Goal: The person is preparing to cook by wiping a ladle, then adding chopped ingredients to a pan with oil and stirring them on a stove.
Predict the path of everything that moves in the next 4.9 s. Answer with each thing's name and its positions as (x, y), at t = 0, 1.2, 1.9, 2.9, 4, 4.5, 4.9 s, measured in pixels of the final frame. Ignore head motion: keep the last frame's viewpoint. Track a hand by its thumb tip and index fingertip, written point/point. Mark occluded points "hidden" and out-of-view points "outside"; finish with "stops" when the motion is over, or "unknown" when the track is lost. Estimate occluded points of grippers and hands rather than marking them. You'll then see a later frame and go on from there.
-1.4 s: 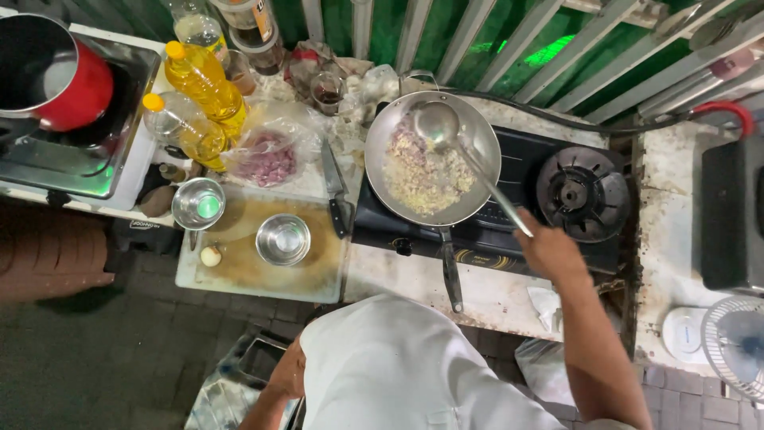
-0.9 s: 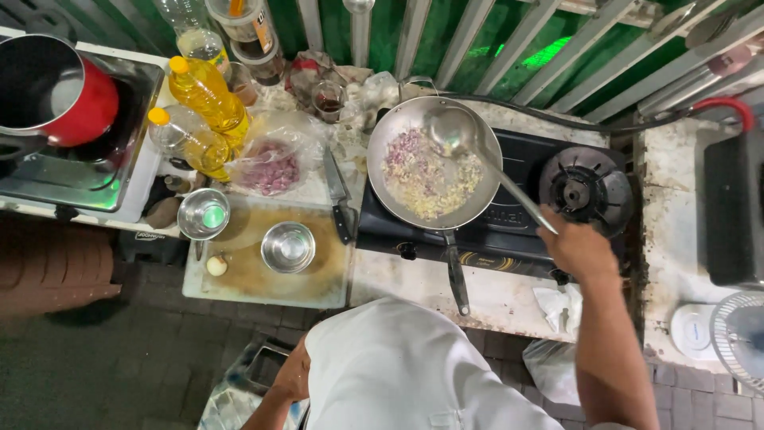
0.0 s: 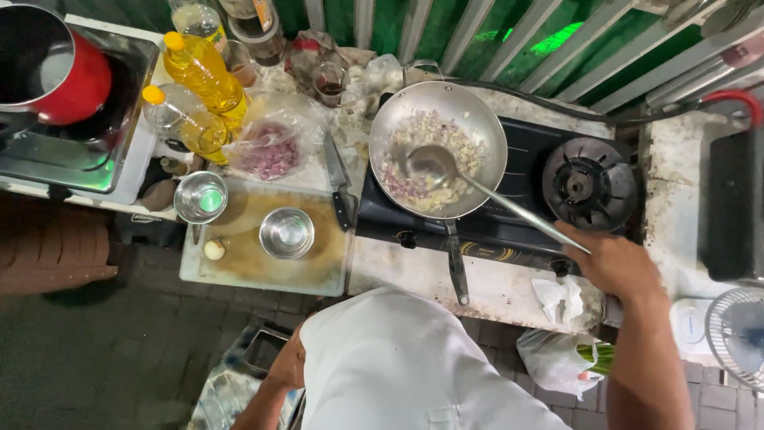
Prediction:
long-handled steel ladle: (483, 190) (498, 171) (514, 196) (485, 198) (481, 193) (456, 180) (483, 200)
left hand: (325, 398)/(324, 355) (327, 366)/(316, 317) (324, 407)/(311, 355) (332, 370)/(316, 318) (329, 363)/(317, 315) (318, 345)/(318, 310) (305, 356)/(313, 320)
right hand: (566, 247)/(558, 222) (553, 231)/(550, 208) (594, 248)/(583, 228) (568, 253)/(562, 235) (573, 247)/(566, 227) (530, 233)/(524, 215) (569, 255)/(566, 235)

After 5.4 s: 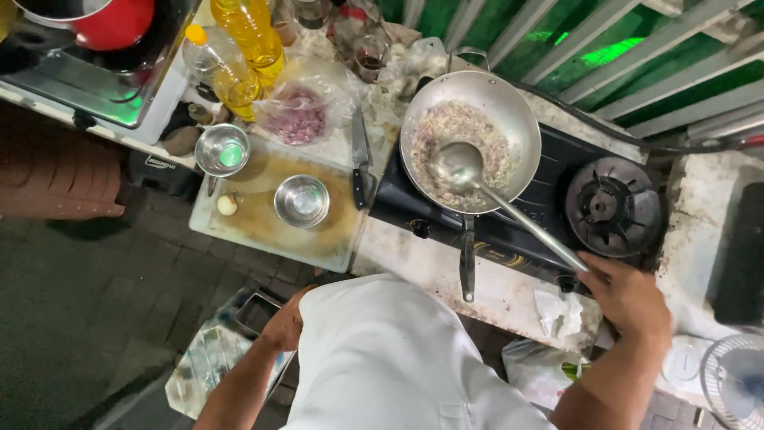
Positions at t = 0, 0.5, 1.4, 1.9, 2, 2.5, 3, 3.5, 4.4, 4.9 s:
long-handled steel ladle: (504, 204) (495, 161) (545, 184) (517, 190) (516, 210) (532, 176) (535, 165) (514, 184) (532, 173) (538, 165)
left hand: (324, 336)/(317, 287) (313, 322)/(320, 284) (294, 320)/(311, 288) (309, 330)/(310, 291) (308, 334)/(309, 293) (310, 336)/(305, 296) (317, 334)/(309, 295) stops
right hand: (580, 275)/(583, 254) (527, 241)/(529, 222) (627, 287)/(610, 249) (594, 288)/(591, 267) (602, 319)/(601, 290) (584, 270)/(588, 254) (597, 250)/(596, 234) (580, 257)/(578, 237) (583, 232)/(583, 216) (580, 230)/(580, 215)

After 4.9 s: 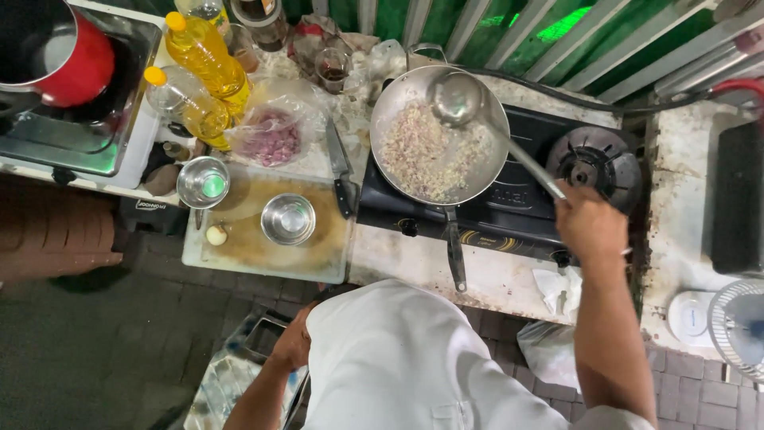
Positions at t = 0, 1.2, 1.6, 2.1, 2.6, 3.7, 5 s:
long-handled steel ladle: (507, 142) (480, 167) (480, 195) (490, 192) (486, 183) (498, 173) (455, 176)
left hand: (326, 340)/(322, 302) (308, 346)/(306, 309) (310, 351)/(302, 310) (309, 353)/(301, 310) (312, 348)/(303, 310) (310, 345)/(304, 306) (320, 337)/(312, 300)
right hand: (558, 199)/(557, 185) (556, 228)/(545, 224) (577, 263)/(561, 264) (599, 258)/(584, 262) (595, 246)/(580, 252) (621, 238)/(604, 240) (551, 225)/(545, 231)

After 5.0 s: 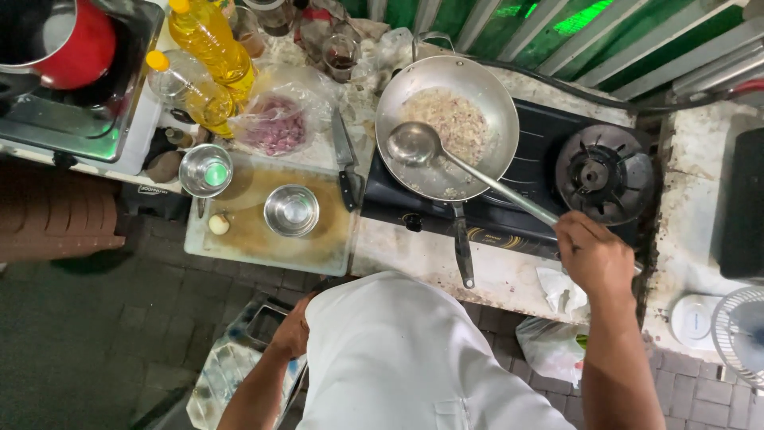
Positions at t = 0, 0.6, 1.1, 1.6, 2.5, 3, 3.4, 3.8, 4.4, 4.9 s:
long-handled steel ladle: (470, 171) (516, 152) (486, 157) (493, 173) (452, 177) (463, 212) (463, 212) (463, 212) (463, 212) hidden
left hand: (326, 328)/(319, 291) (322, 321)/(318, 289) (305, 328)/(308, 292) (271, 319)/(287, 293) unknown
right hand: (568, 225)/(561, 230) (570, 238)/(569, 235) (539, 239)/(540, 237) (547, 272)/(539, 269) (481, 256)/(481, 256) (425, 426)/(427, 406) outside outside outside outside

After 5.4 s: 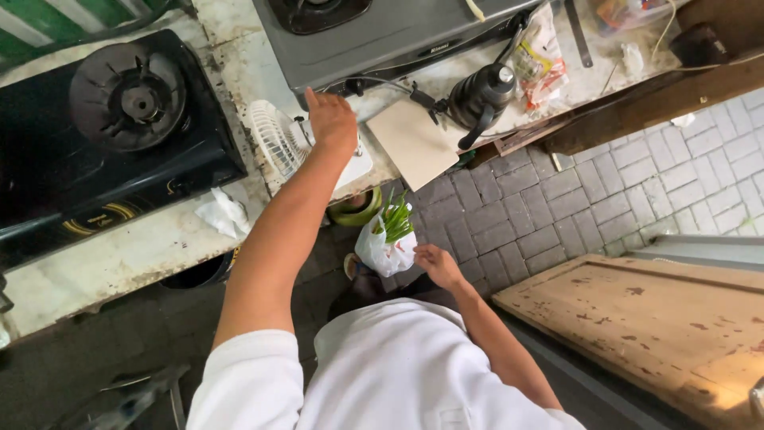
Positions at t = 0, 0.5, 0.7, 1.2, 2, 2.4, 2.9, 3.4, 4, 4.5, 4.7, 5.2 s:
small white desk fan with cord: (296, 143) (283, 156) (274, 168) (312, 204) (368, 304) (447, 292) (582, 135) (594, 48) (591, 40) (718, 19) (686, 23) (641, 43)
left hand: (343, 130)/(341, 107) (319, 163)/(318, 130) (310, 166)/(311, 138) (364, 213)/(330, 157) (425, 307)/(381, 258) (498, 282)/(455, 248) (633, 133)/(605, 103) (633, 36)/(620, 20) (640, 12)/(621, 13) outside (600, 87)/(591, 82) (554, 123)/(537, 114)
right hand: (417, 260)/(416, 251) (410, 121)/(413, 107) (404, 115)/(405, 118) (504, 102)/(504, 75) (491, 161)/(497, 135) (505, 192)/(505, 185) (665, 156)/(659, 159) (674, 136)/(665, 140) (644, 160)/(642, 151) (718, 77)/(704, 58) (697, 53)/(696, 19) (692, 42)/(680, 24)

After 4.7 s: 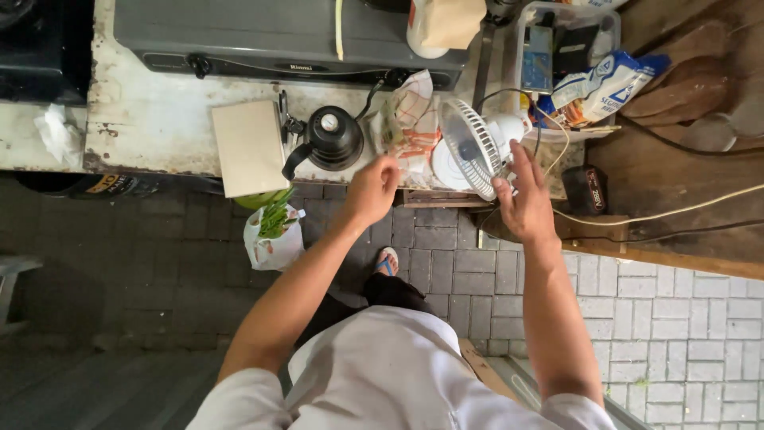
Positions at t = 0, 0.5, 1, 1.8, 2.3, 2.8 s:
small white desk fan with cord: (479, 147) (477, 151) (481, 147) (514, 151) (514, 151) hidden
left hand: (403, 175)/(400, 166) (388, 192)/(381, 176) (404, 188)/(403, 174) (262, 391)/(268, 394) (213, 350)/(218, 351) (263, 244)/(263, 227)
right hand: (497, 185)/(514, 149) (508, 172)/(516, 149) (542, 185)/(545, 162) (367, 222)/(366, 220) (266, 291)/(271, 290) (312, 272)/(305, 269)

